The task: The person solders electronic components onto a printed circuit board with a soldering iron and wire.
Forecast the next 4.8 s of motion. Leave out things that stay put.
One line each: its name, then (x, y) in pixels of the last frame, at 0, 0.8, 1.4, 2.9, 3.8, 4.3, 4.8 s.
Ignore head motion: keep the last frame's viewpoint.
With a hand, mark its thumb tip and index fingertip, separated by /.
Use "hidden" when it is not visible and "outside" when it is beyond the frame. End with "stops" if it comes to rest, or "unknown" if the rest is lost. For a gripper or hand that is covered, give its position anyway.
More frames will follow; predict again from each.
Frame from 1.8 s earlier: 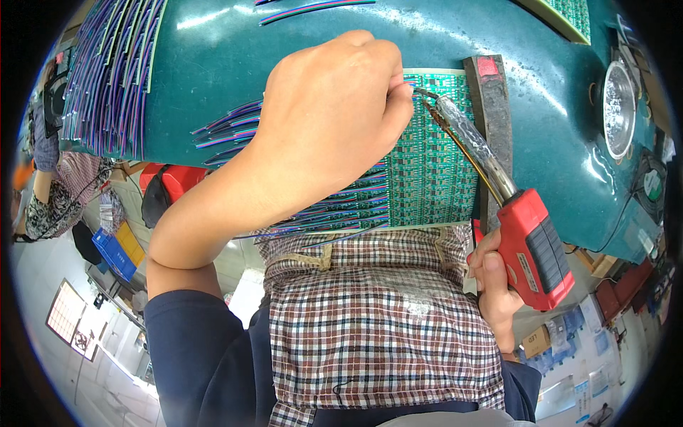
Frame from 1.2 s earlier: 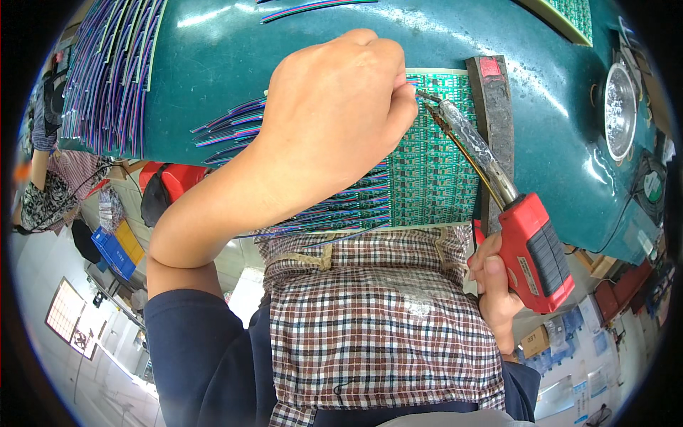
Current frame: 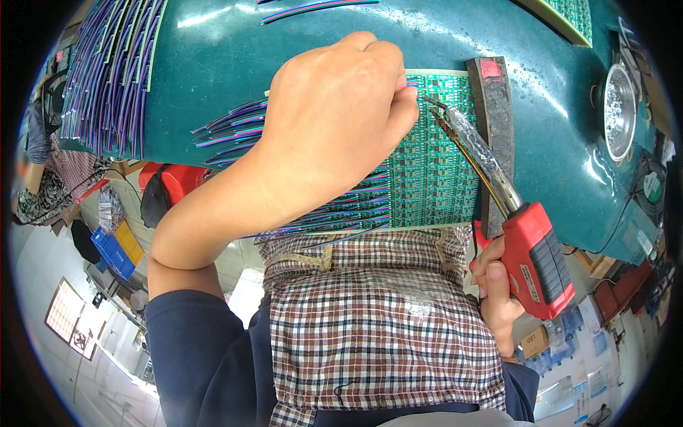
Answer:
multicolored ribbon wire: (412, 84) (411, 85) (349, 84) hidden hidden hidden hidden
multicolored ribbon wire: (318, 6) (318, 6) (364, 2) (411, 90) stops
left hand: (399, 88)/(379, 84) (403, 91)/(382, 84) (343, 7)/outside (399, 93)/(378, 92) (396, 97)/(378, 97) (401, 94)/(381, 90) (400, 93)/(380, 90)
right hand: (483, 261)/(486, 256) (493, 258)/(495, 240) (494, 257)/(497, 236) (481, 257)/(480, 253) (485, 269)/(489, 243) (485, 262)/(482, 254) (488, 259)/(488, 251)

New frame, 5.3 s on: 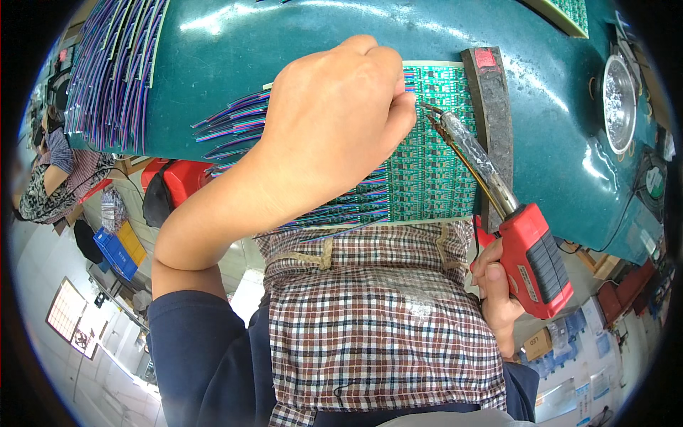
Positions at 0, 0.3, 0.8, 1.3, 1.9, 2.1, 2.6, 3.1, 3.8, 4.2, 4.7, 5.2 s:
red soldering gun: (522, 227) (521, 226) (528, 226) (531, 224) (533, 224) (534, 224) (537, 223) (526, 225) (518, 232) (515, 234) (522, 234) (515, 228)
multicolored ribbon wire: (410, 91) (411, 89) (410, 89) (382, 88) (348, 90) (348, 90) (348, 90) hidden hidden hidden hidden hidden
multicolored ribbon wire: hidden hidden hidden hidden (370, 2) outside (388, 3) (411, 93) (409, 108) (408, 110) (411, 107) (410, 100)
left hand: (399, 95)/(380, 89) (402, 93)/(381, 87) (398, 93)/(379, 87) (392, 32)/(376, 21) (361, 7)/outside (359, 8)/outside (379, 12)/(364, 5) (403, 99)/(380, 94) (394, 107)/(375, 107) (393, 110)/(375, 108) (394, 106)/(379, 105) (394, 103)/(377, 101)
right hand: (485, 262)/(484, 262) (485, 260)/(484, 260) (486, 263)/(489, 255) (491, 260)/(491, 256) (490, 260)/(492, 254) (492, 259)/(494, 252) (493, 260)/(495, 251) (484, 261)/(490, 242) (478, 270)/(481, 264) (475, 272)/(478, 268) (482, 272)/(489, 247) (479, 266)/(480, 261)

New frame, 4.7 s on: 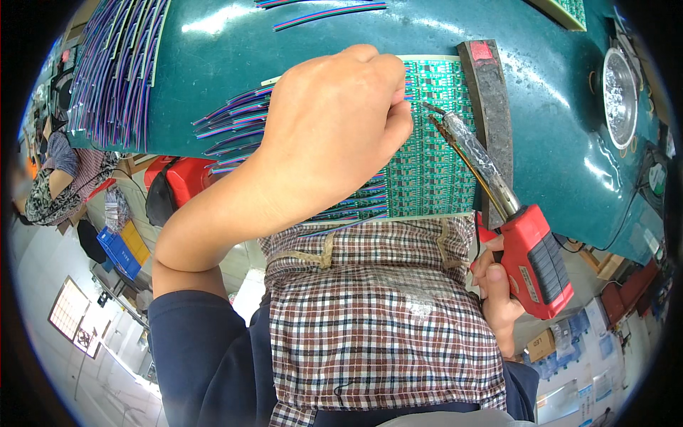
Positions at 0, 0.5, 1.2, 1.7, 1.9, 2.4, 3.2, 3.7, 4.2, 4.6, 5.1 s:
red soldering gun: (524, 228) (517, 222) (525, 224) (520, 220) (523, 220) (532, 222) (538, 226) (527, 220) (518, 209) (526, 214) (522, 213)
multicolored ribbon wire: (410, 100) (409, 94) (407, 92) (407, 93) (408, 93) (407, 91) (356, 91) hidden hidden hidden hidden
multicolored ribbon wire: (329, 13) (329, 13) (329, 13) (329, 13) (329, 13) (329, 13) (400, 10) (407, 92) (407, 86) stops
left hand: (394, 100)/(379, 99) (394, 98)/(377, 96) (393, 97)/(377, 93) (397, 96)/(378, 91) (396, 96)/(379, 93) (395, 95)/(378, 91) (378, 23)/(362, 18) (401, 96)/(379, 95) (399, 91)/(379, 90) unknown
right hand: (484, 267)/(491, 242) (481, 261)/(482, 257) (486, 261)/(492, 234) (488, 255)/(485, 261) (488, 256)/(488, 256) (491, 258)/(494, 250) (497, 260)/(499, 250) (490, 257)/(493, 233) (484, 246)/(482, 240) (489, 251)/(490, 234) (486, 251)/(486, 238)

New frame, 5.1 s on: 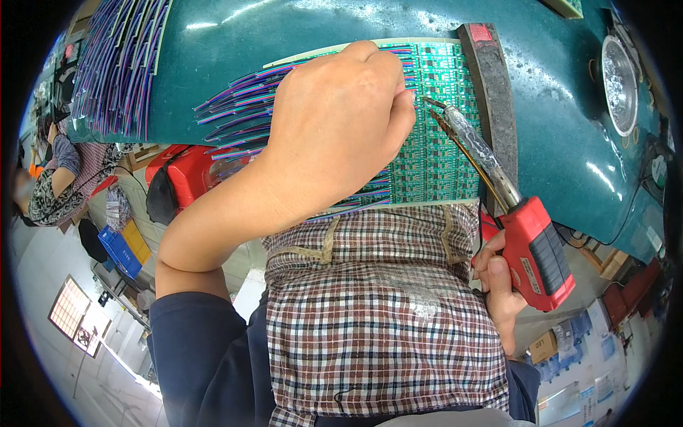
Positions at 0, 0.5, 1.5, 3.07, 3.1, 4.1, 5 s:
red soldering gun: (524, 220) (520, 218) (524, 222) (550, 232) (543, 230) (527, 226) (535, 226)
right hand: (487, 258)/(488, 245) (485, 254)/(484, 253) (486, 259)/(488, 246) (509, 269)/(514, 237) (498, 269)/(504, 238) (488, 263)/(488, 254) (495, 264)/(499, 253)

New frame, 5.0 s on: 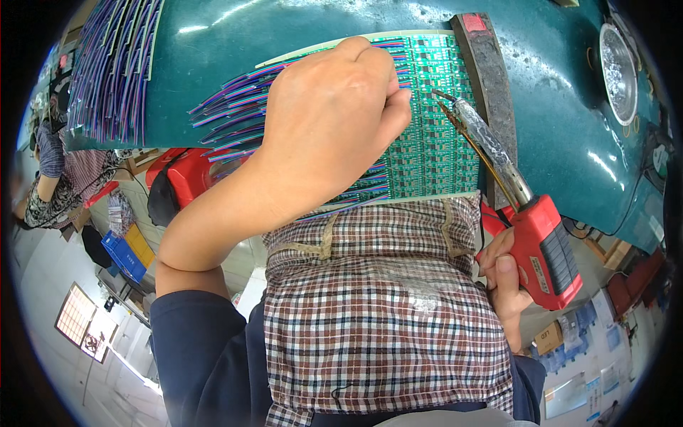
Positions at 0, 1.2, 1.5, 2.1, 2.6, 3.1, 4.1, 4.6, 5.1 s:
red soldering gun: (535, 218) (535, 224) (532, 226) (518, 216) (521, 220) (526, 222) (530, 225) (519, 223) (533, 225)
multicolored ribbon wire: hidden (410, 79) (406, 102) stops
left hand: (397, 92)/(376, 92) (384, 80)/(382, 62) (395, 106)/(375, 102) (395, 101)/(371, 103) (394, 101)/(371, 103) (398, 102)/(374, 107) stops
right hand: (495, 257)/(499, 247) (496, 261)/(497, 252) (491, 263)/(493, 251) (484, 253)/(482, 255) (486, 258)/(487, 251) (487, 259)/(489, 252) (489, 263)/(493, 253) (485, 261)/(487, 255) (492, 263)/(496, 253)

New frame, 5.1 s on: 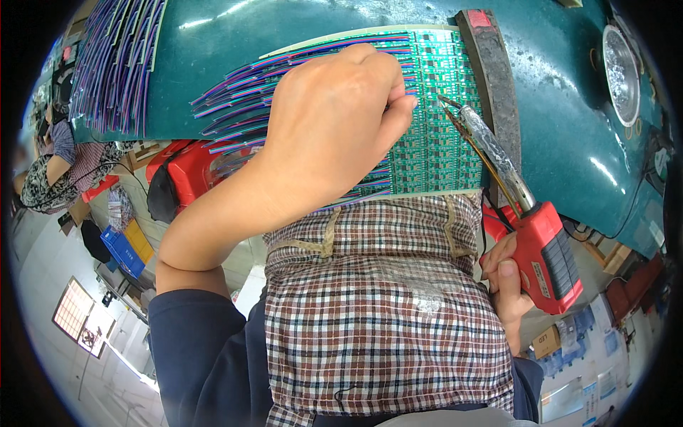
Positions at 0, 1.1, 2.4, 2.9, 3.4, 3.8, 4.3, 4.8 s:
red soldering gun: (537, 224) (538, 224) (527, 223) (523, 222) (523, 227) (523, 227) (524, 230) (528, 231)
multicolored ribbon wire: (411, 94) (341, 108) hidden hidden hidden hidden hidden hidden
multicolored ribbon wire: hidden outside (410, 101) stops
left hand: (402, 101)/(380, 98) outside (400, 105)/(379, 107) (400, 104)/(381, 107) (399, 107)/(381, 108) stops

